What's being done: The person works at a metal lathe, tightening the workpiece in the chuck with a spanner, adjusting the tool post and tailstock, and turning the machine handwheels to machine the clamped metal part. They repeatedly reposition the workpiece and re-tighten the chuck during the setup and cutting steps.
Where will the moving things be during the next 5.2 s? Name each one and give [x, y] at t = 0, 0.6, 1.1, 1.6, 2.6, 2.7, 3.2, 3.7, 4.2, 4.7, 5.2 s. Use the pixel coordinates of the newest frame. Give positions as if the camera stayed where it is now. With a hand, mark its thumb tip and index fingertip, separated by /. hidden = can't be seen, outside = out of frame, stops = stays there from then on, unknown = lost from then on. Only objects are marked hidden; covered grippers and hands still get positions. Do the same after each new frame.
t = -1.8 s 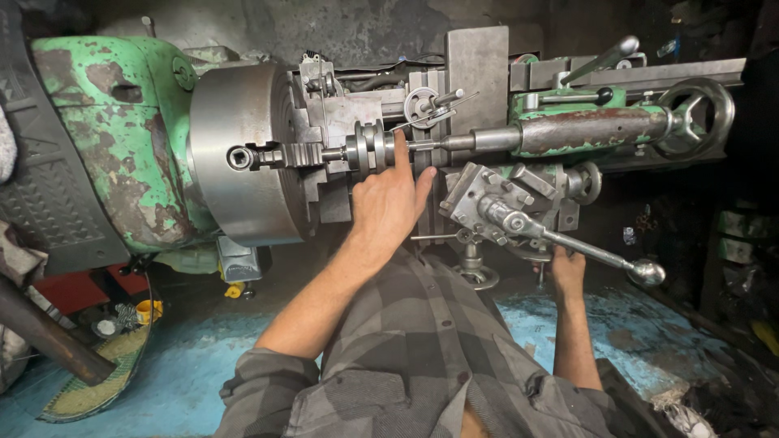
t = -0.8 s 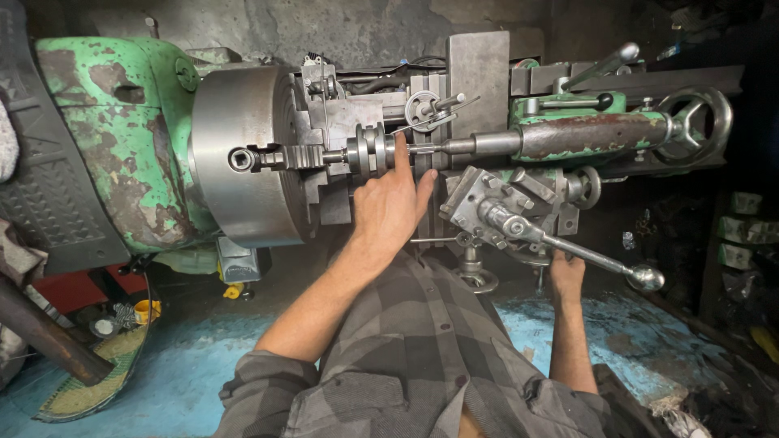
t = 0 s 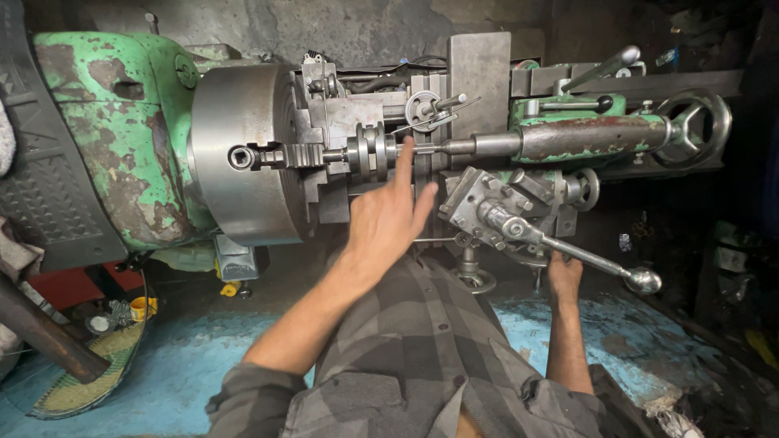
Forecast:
spoked tailstock handwheel: [694, 128] [694, 128] [694, 128] [694, 128] [694, 128] [685, 128] [682, 123] [685, 123] [688, 128] [667, 134] [684, 134]
left hand: [433, 190]/[405, 140] [262, 268]/[231, 255] [209, 255]/[209, 257] [231, 254]/[214, 246] [260, 254]/[216, 251] [260, 254]/[215, 251] [261, 254]/[216, 251] [261, 254]/[215, 249] [260, 253]/[218, 251] [259, 254]/[211, 250] [257, 251]/[211, 250]
right hand: [554, 245]/[551, 246] [555, 247]/[560, 247] [547, 244]/[571, 244] [546, 247]/[569, 243] [718, 152]/[716, 130] [723, 114]/[715, 105] [670, 54]/[680, 67] [712, 116]/[716, 114] [694, 74]/[697, 74] [595, 15]/[584, 16] [653, 21]/[598, 9]

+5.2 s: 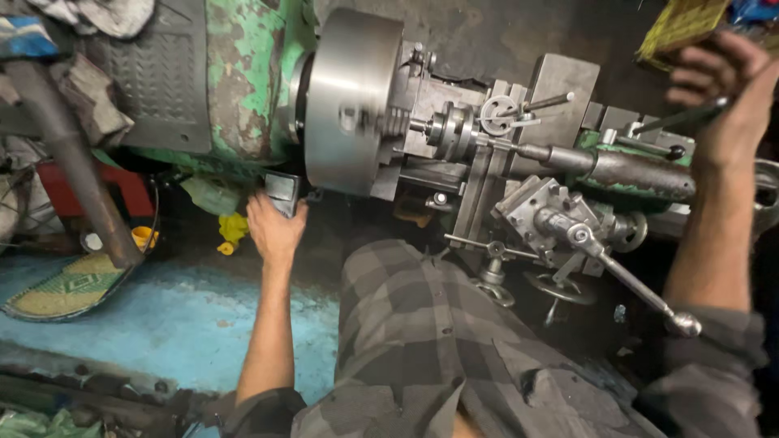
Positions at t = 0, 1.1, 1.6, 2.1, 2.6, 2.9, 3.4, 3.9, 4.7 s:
left hand: [302, 201]/[261, 187] [281, 199]/[257, 179] [298, 213]/[267, 183] [381, 189]/[380, 187] [377, 192]/[378, 189] [377, 191]/[375, 188] [379, 206]/[374, 198] [322, 198]/[313, 183] [344, 218]/[339, 201]
right hand: [768, 81]/[710, 61] [721, 131]/[705, 129] [714, 128]/[701, 127] [717, 126]/[672, 137] [719, 125]/[671, 135] [719, 126]/[682, 132] [717, 128]/[695, 124] [715, 132]/[698, 126] [585, 218]/[591, 227]

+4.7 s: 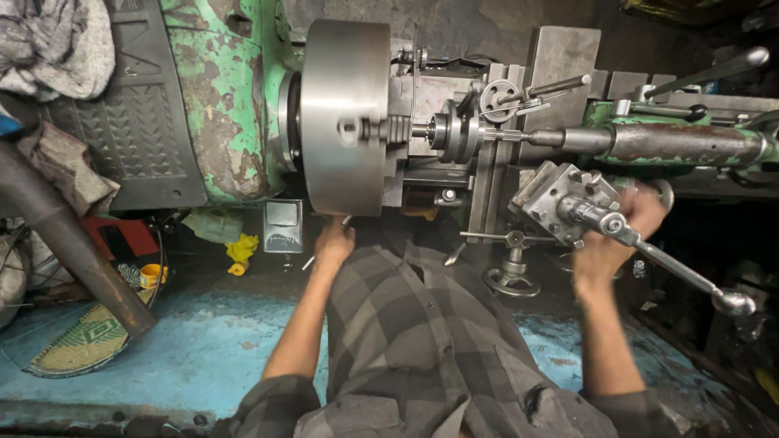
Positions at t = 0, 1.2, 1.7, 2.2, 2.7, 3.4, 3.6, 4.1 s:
round steel lathe chuck: [348, 118] [356, 116] [356, 119] [332, 125] stops
T-handle chuck key: [326, 243] [418, 292] [369, 295] [380, 283] [334, 296] [311, 293] [301, 287] [402, 265]
left hand: [352, 228]/[343, 212] [333, 209]/[329, 188] [328, 207]/[329, 200] [223, 311]/[252, 293] [202, 399]/[259, 355] [191, 390]/[236, 354] [195, 382]/[225, 354] [332, 327]/[334, 307]
right hand: [610, 199]/[618, 207] [427, 304]/[418, 289] [397, 299]/[361, 288] [416, 282]/[371, 273] [385, 275]/[352, 265] [434, 301]/[334, 267] [407, 303]/[327, 279] [420, 275]/[407, 274]

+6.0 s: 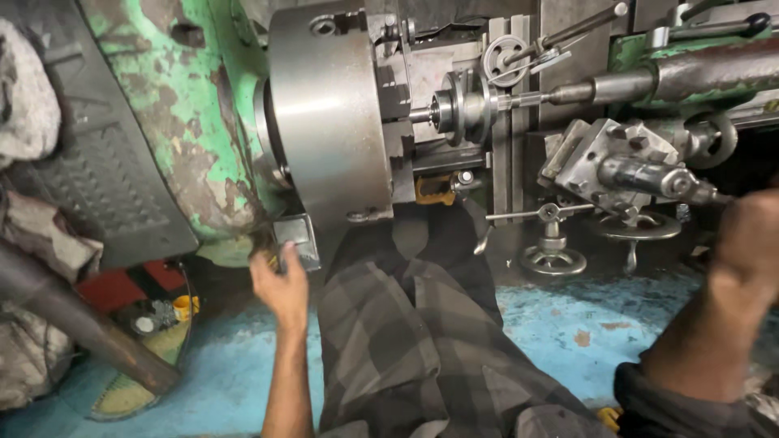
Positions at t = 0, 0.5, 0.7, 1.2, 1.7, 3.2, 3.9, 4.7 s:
left hand: [290, 243]/[268, 244] [295, 244]/[264, 230] [295, 246]/[265, 230] [317, 252]/[266, 227] [326, 245]/[304, 230] [299, 42]/outside [291, 51]/outside [295, 67]/[262, 15]
right hand: [738, 195]/[738, 184] [737, 204]/[733, 202] [733, 201]/[733, 198] [738, 204]/[737, 194] [701, 245]/[695, 223] [687, 247]/[682, 256] [681, 240]/[681, 246] [682, 246]/[677, 244]

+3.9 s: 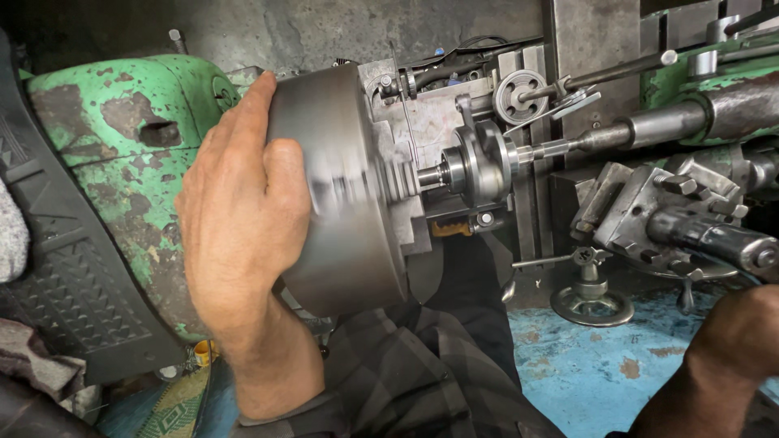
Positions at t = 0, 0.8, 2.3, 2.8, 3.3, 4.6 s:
round steel lathe chuck: [338, 187] [336, 188] [327, 189] [329, 182] [328, 201] [337, 265]
T-handle chuck key: hidden hidden outside outside outside [244, 180]
left hand: [272, 141]/[257, 75] [279, 156]/[241, 98] [316, 232]/[261, 201] [325, 250]/[309, 270] [301, 207]/[265, 213] [243, 327]/[101, 250]
right hand: [754, 282]/[755, 287] [756, 288]/[749, 285] outside outside/[777, 241] [774, 301]/[726, 328] [355, 170]/[360, 111]

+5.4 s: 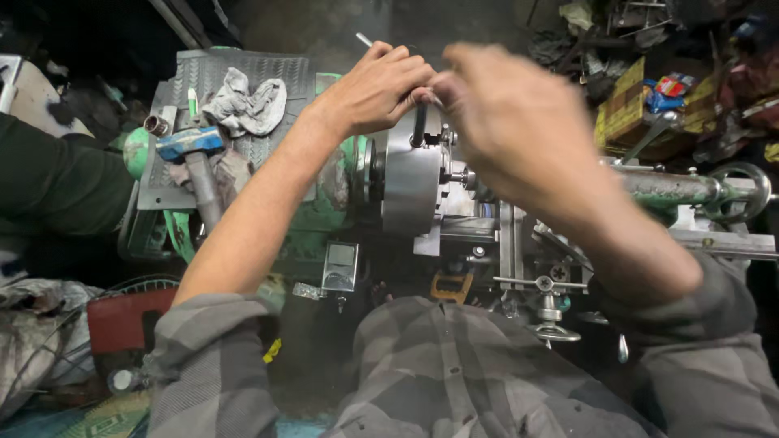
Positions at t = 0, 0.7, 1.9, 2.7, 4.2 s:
T-handle chuck key: [424, 97] [423, 91] [427, 97] [430, 280] [407, 242]
left hand: [429, 99]/[426, 89] [429, 95]/[432, 85] [431, 101]/[438, 87] [428, 293]/[422, 288] [298, 281]/[332, 262]
right hand: [457, 99]/[470, 73] [453, 93]/[454, 82] [446, 85]/[452, 90] [438, 297]/[423, 278] [470, 255]/[405, 253]

